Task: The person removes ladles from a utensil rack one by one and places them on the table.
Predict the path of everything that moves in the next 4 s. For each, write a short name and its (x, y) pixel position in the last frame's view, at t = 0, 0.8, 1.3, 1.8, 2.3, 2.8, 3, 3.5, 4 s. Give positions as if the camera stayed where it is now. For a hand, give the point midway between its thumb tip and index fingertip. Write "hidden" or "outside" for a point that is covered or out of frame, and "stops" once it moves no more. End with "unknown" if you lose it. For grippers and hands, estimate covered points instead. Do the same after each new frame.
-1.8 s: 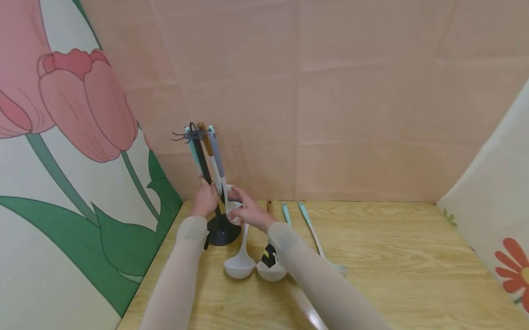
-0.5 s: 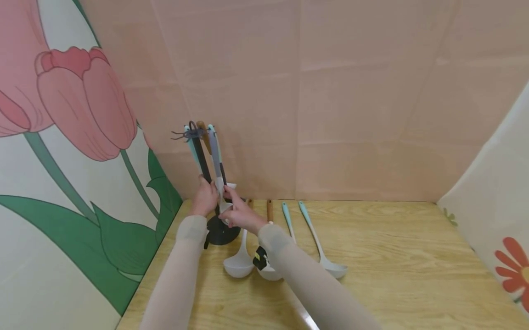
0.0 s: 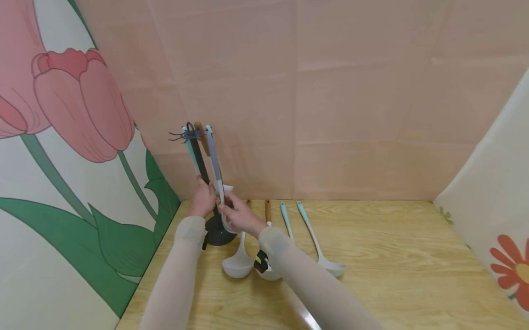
white ladle with gray-purple handle: (219, 182) (218, 188) (215, 193) (212, 197) stops
right hand: (229, 202) (229, 206) (224, 211) (222, 214) stops

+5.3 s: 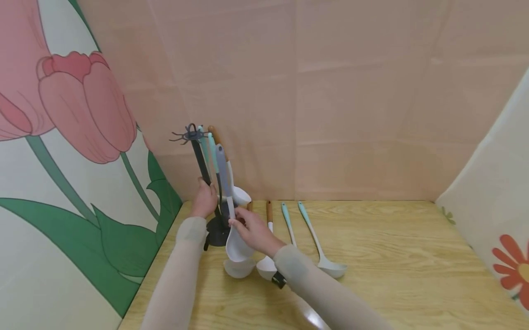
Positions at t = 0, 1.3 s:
white ladle with gray-purple handle: (230, 202) (270, 200)
right hand: (239, 220) (278, 219)

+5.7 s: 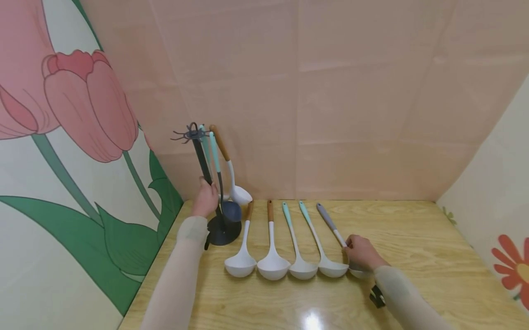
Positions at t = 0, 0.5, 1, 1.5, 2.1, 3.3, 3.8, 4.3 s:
right hand: (356, 249) (356, 248) (355, 237) (325, 214) (276, 207) (234, 201) (233, 198) (225, 205)

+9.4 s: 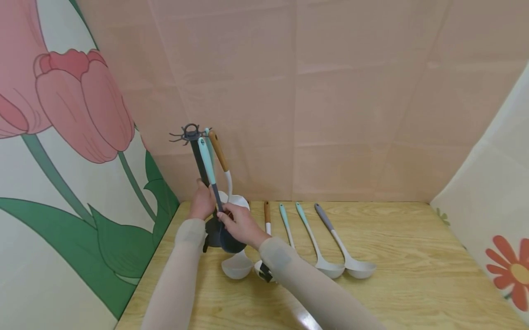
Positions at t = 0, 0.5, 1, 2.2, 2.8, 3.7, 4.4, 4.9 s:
dark ladle with turquoise handle: (216, 191) (215, 191) (217, 192) (219, 193) (219, 193) (228, 196) (238, 199) (254, 203)
right hand: (228, 216) (226, 215) (228, 215) (229, 215) (229, 215) (234, 215) (245, 217) (262, 224)

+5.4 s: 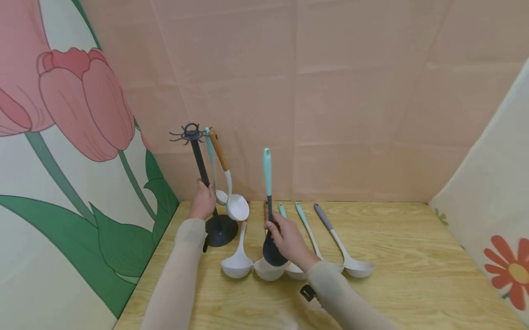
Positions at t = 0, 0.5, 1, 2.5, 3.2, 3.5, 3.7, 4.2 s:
dark ladle with turquoise handle: (269, 204) (282, 205) (300, 201) (356, 199) (361, 212) (362, 219) (363, 222) (361, 228)
right hand: (276, 225) (287, 218) (306, 215) (364, 213) (374, 225) (376, 231) (379, 233) (376, 240)

